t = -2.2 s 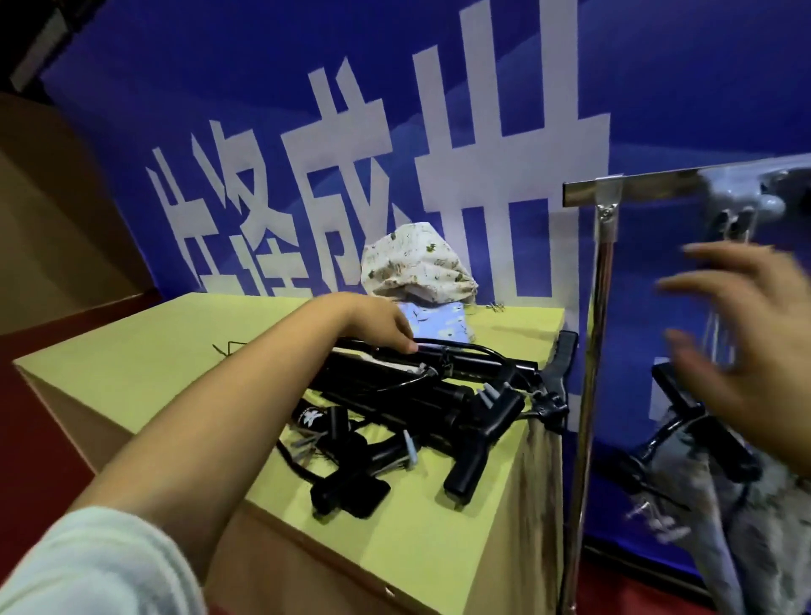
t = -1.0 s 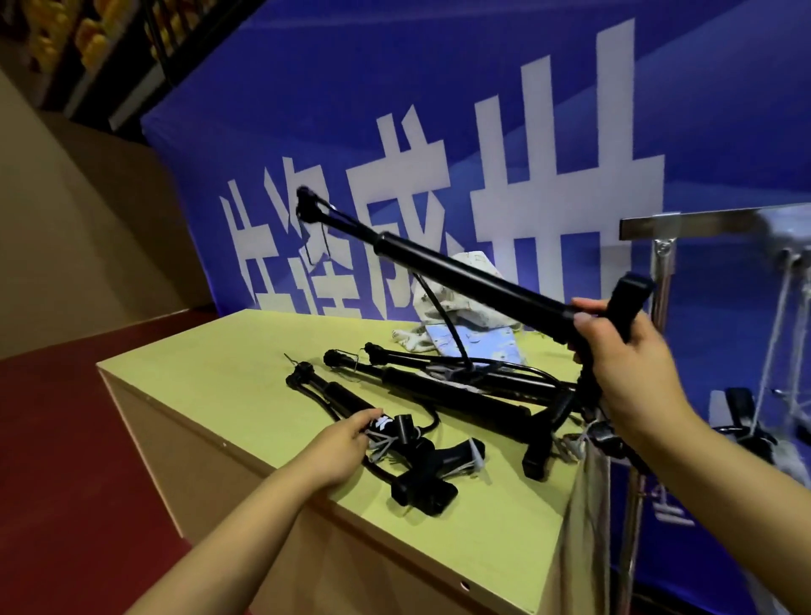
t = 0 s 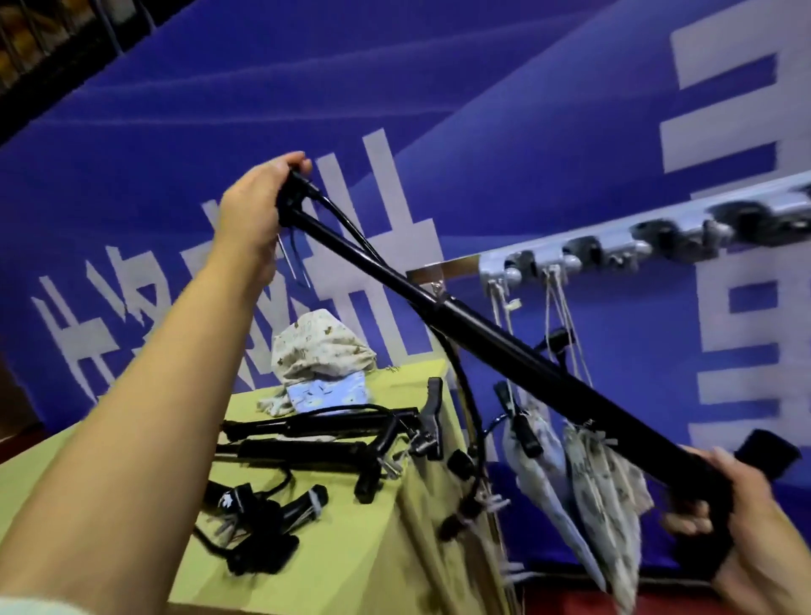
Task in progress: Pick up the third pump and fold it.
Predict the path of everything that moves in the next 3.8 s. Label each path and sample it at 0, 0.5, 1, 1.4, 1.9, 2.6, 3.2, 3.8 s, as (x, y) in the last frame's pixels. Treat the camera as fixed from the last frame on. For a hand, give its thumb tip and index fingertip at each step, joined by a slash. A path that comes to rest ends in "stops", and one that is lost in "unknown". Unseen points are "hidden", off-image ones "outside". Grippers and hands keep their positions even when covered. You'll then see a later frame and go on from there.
black hand pump with white logo: (507, 355) (515, 364) (529, 353) (522, 345) (751, 310) outside outside (660, 467)
left hand: (281, 171)/(305, 162) (395, 191)/(408, 206) (444, 193)/(460, 196) (589, 333)/(557, 328) (612, 475)/(593, 439) (643, 524)/(623, 557) (640, 524)/(639, 569) (632, 461)/(652, 438)
right hand: (706, 438)/(667, 450) (688, 467)/(676, 486) (674, 454)/(643, 488) (633, 451)/(616, 442) (686, 434)/(666, 414) (765, 400)/(730, 395) (777, 402)/(727, 404) (669, 584)/(636, 556)

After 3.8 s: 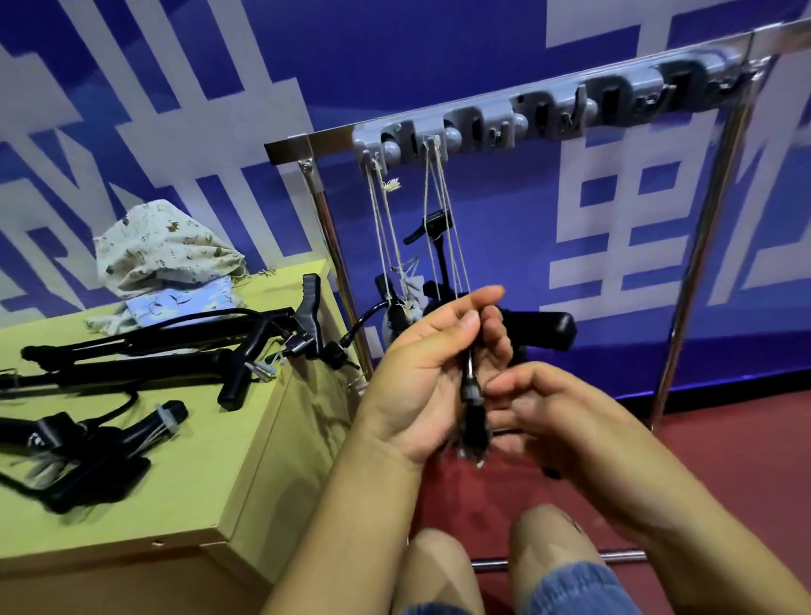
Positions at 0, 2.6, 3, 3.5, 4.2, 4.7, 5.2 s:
black hand pump with white logo: (513, 332) hidden (437, 274) (435, 269) (391, 478) (390, 476) (397, 487)
small metal inflation needle: hidden hidden hidden (251, 333) (273, 333) (279, 342) (285, 344)

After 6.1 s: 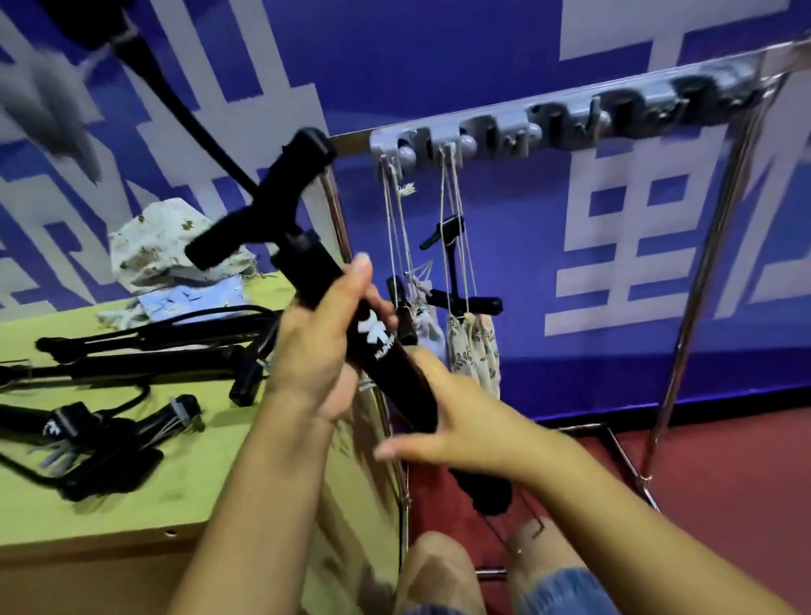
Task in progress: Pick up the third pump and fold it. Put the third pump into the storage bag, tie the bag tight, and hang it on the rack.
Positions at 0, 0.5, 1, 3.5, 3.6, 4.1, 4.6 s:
black hand pump with white logo: (384, 359) (361, 276) (341, 270) (514, 247) (517, 250) (563, 267) (711, 319)
cream patterned drawstring bag: (171, 247) (171, 247) (193, 238) (445, 319) (443, 329) (460, 359) (383, 402)
left hand: (377, 262)/(371, 291) (324, 207)/(326, 229) (191, 279)/(209, 273) (449, 361)/(433, 322) (436, 370)/(427, 341) (384, 388)/(367, 393) (358, 320)/(375, 325)
right hand: (375, 448)/(380, 356) (352, 335)/(349, 294) (325, 307)/(320, 271) (476, 333)/(464, 269) (477, 329)/(471, 270) (513, 293)/(536, 263) (684, 237)/(710, 219)

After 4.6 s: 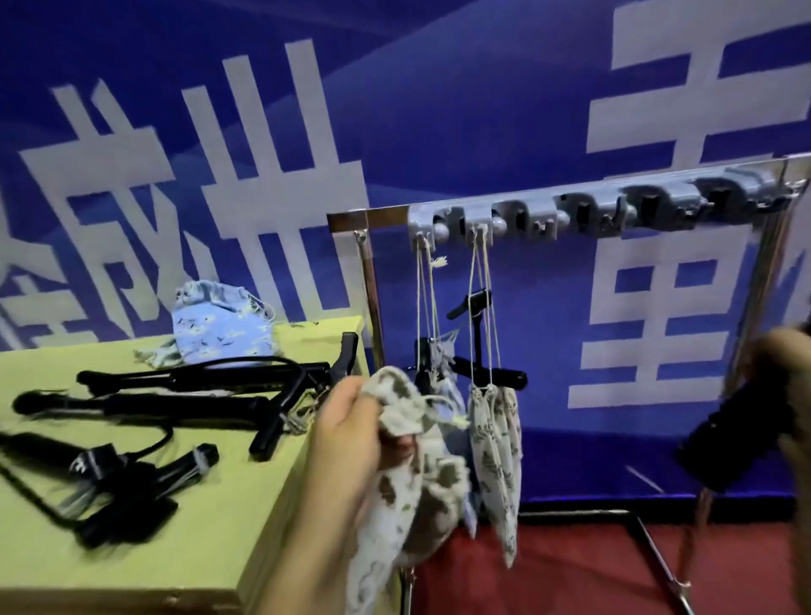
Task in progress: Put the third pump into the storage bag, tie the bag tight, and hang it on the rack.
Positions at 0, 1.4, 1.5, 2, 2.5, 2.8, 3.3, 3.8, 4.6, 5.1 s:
black hand pump with white logo: (748, 425) (703, 304) (707, 304) (771, 261) (658, 317) (641, 318) (554, 447) (595, 423) (614, 415) (629, 397)
cream patterned drawstring bag: (403, 482) (518, 465) (507, 470) (525, 564) (537, 533) (514, 502) (503, 510) (547, 486) (526, 473) (534, 469)
left hand: (384, 391)/(401, 399) (424, 440)/(430, 395) (412, 424)/(424, 386) (498, 439)/(533, 453) (469, 425)/(488, 427) (479, 418)/(498, 415) (483, 410)/(531, 419) (531, 511)/(500, 484) (472, 451)/(458, 432) (532, 475)/(535, 438)
right hand: (714, 339)/(740, 320) (644, 357)/(657, 328) (645, 355)/(660, 323) outside/(729, 215) (642, 291)/(660, 290) (545, 359)/(594, 339) (515, 403)/(521, 389) (595, 341)/(619, 335) (595, 359)/(637, 346) (589, 360)/(647, 352)

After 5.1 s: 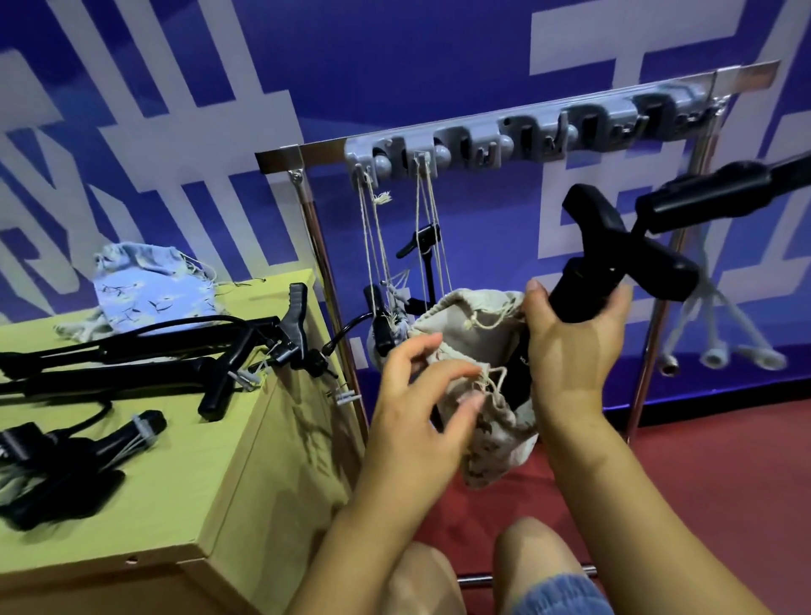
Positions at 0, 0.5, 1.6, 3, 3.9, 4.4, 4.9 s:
black hand pump with white logo: (570, 311) (564, 313) (566, 312) (484, 402) (476, 359) (437, 357) (466, 350)
cream patterned drawstring bag: (484, 387) (483, 389) (478, 401) (471, 445) (437, 407) (494, 451) (466, 421)
left hand: (482, 392)/(483, 357) (501, 402)/(501, 365) (408, 351)/(393, 322) (478, 299)/(491, 304) (329, 310)/(256, 273) (157, 322)/(244, 283) (201, 347)/(237, 331)
right hand: (532, 278)/(586, 267) (519, 281)/(580, 252) (517, 292)/(575, 282) (475, 319)/(476, 313) (576, 283)/(578, 237) (651, 274)/(552, 277) (668, 277)/(578, 300)

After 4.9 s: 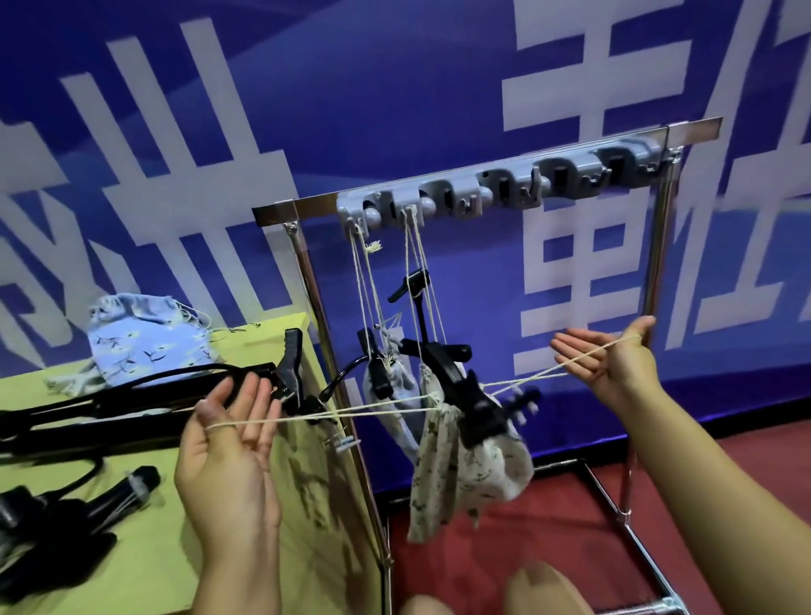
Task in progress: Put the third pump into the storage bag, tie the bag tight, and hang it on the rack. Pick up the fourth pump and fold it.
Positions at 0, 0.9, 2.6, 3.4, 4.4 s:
black hand pump with white logo: (459, 391) (516, 428) hidden hidden hidden
cream patterned drawstring bag: (463, 463) (545, 453) hidden hidden hidden
black hand pump with looped hose: (28, 520) (28, 520) (28, 520) outside outside
left hand: (200, 400)/(235, 382) (487, 180)/(495, 200) (204, 454)/(220, 454) outside outside
right hand: (644, 311)/(564, 336) (453, 251)/(448, 266) (388, 319)/(387, 297) outside/(30, 454) (278, 310)/(263, 335)

